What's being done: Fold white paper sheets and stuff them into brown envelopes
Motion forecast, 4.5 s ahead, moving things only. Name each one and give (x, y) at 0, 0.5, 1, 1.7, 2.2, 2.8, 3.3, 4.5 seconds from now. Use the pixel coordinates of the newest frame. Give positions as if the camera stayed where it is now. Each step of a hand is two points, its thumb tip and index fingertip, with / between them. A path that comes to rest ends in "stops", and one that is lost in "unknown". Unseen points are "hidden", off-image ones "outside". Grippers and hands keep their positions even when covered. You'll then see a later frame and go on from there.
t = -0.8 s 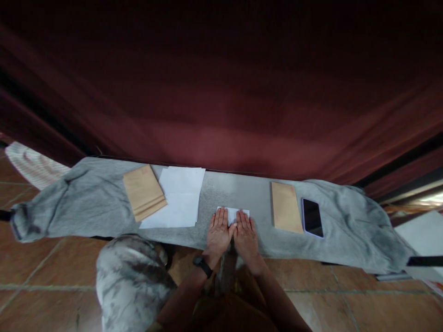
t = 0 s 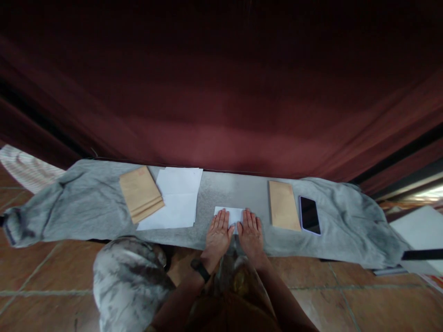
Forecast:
left hand: (231, 227)/(229, 213) (229, 225)/(233, 212) (226, 223)/(226, 209) (221, 222)/(215, 208) (219, 229)/(216, 215) (223, 228)/(221, 215) (223, 213)/(225, 205) (215, 226)/(219, 227)
right hand: (241, 226)/(243, 213) (233, 223)/(232, 211) (233, 223)/(234, 212) (241, 225)/(245, 212) (242, 226)/(246, 213) (232, 234)/(232, 221) (235, 232)/(234, 220) (257, 229)/(256, 218)

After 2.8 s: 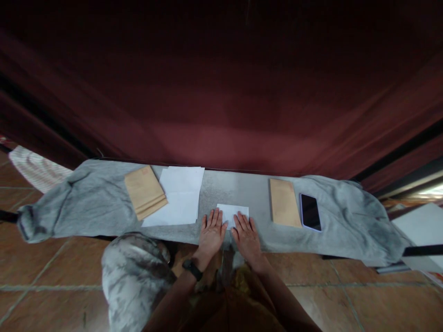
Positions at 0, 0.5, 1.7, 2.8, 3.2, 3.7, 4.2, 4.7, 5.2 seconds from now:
left hand: (224, 225)/(222, 212) (224, 211)/(226, 203) (217, 222)/(220, 224) (228, 233)/(235, 226) (238, 229)/(235, 214) (238, 224)/(235, 211) (234, 222)/(231, 208) (225, 225)/(221, 211) (232, 229)/(234, 217)
right hand: (234, 230)/(233, 218) (236, 228)/(235, 217) (258, 226)/(257, 215) (236, 229)/(235, 217) (242, 231)/(239, 217) (249, 227)/(248, 214) (249, 227)/(249, 214) (251, 230)/(252, 217) (252, 232)/(253, 218)

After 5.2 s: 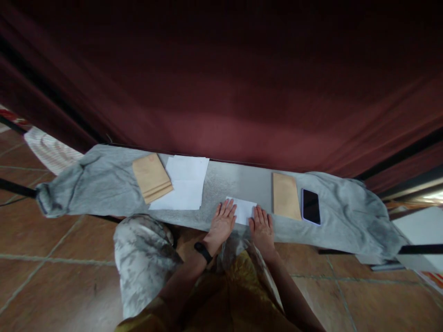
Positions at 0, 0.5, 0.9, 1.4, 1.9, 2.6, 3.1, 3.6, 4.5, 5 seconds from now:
left hand: (234, 217)/(237, 206) (241, 222)/(242, 210) (244, 225)/(242, 209) (245, 224)/(245, 209) (239, 215)/(240, 204) (231, 210)/(228, 196) (221, 214)/(221, 203) (198, 206)/(193, 196) (240, 221)/(237, 204) (238, 214)/(236, 202)
right hand: (253, 221)/(255, 209) (253, 216)/(254, 206) (255, 207)/(254, 204) (255, 201)/(253, 200) (243, 214)/(242, 203) (248, 213)/(252, 201) (249, 213)/(254, 202) (249, 212)/(253, 201) (245, 215)/(244, 206) (251, 216)/(255, 204)

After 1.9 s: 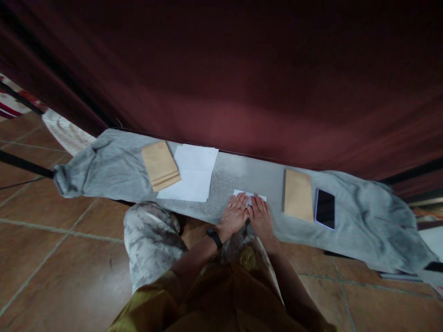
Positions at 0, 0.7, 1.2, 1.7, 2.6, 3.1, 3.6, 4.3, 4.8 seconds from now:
left hand: (246, 211)/(248, 199) (239, 205)/(236, 190) (228, 208)/(229, 196) (204, 198)/(200, 187) (247, 216)/(245, 199) (245, 209)/(244, 197) (244, 209)/(247, 196) (236, 206)/(235, 194) (190, 185)/(192, 174)
right hand: (251, 210)/(250, 199) (256, 209)/(261, 197) (257, 209)/(263, 198) (257, 209)/(262, 197) (252, 211)/(252, 201) (258, 212)/(263, 201) (248, 208)/(250, 196) (245, 209)/(248, 197) (245, 210)/(244, 199)

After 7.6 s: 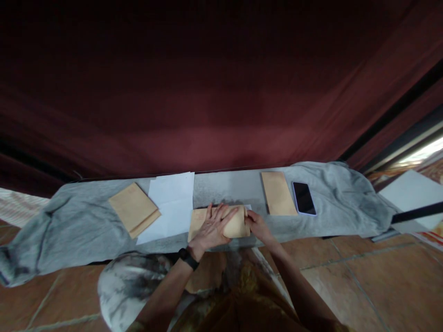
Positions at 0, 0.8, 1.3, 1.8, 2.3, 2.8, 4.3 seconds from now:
brown envelope: (220, 223) (222, 227) (222, 227) (221, 226) (222, 227) (222, 225) (240, 208)
right hand: (245, 220)/(242, 221) (244, 229)/(242, 229) (250, 224)/(248, 222) (247, 221)/(242, 220) (246, 219)/(238, 216) (242, 215)/(239, 217) (257, 223)/(259, 228)

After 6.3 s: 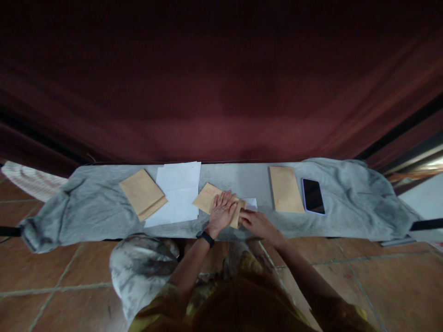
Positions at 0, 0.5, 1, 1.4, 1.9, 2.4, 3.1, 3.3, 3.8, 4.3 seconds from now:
brown envelope: (219, 205) (219, 204) (218, 205) (218, 205) (219, 205) (221, 206) (220, 207) (219, 208) (225, 206) (203, 201)
left hand: (235, 206)/(236, 195) (234, 206)/(235, 195) (234, 206)/(234, 195) (234, 206)/(235, 195) (235, 206)/(234, 195) (237, 208)/(235, 196) (224, 198)/(223, 188) (222, 199)/(218, 188) (209, 198)/(202, 186) (182, 194)/(179, 189)
right hand: (245, 220)/(238, 219) (246, 221)/(240, 220) (243, 219)/(235, 218) (245, 221)/(238, 220) (249, 223)/(243, 216) (245, 237)/(237, 230) (239, 221)/(236, 209) (244, 217)/(241, 206) (256, 209)/(256, 199) (255, 209)/(258, 206)

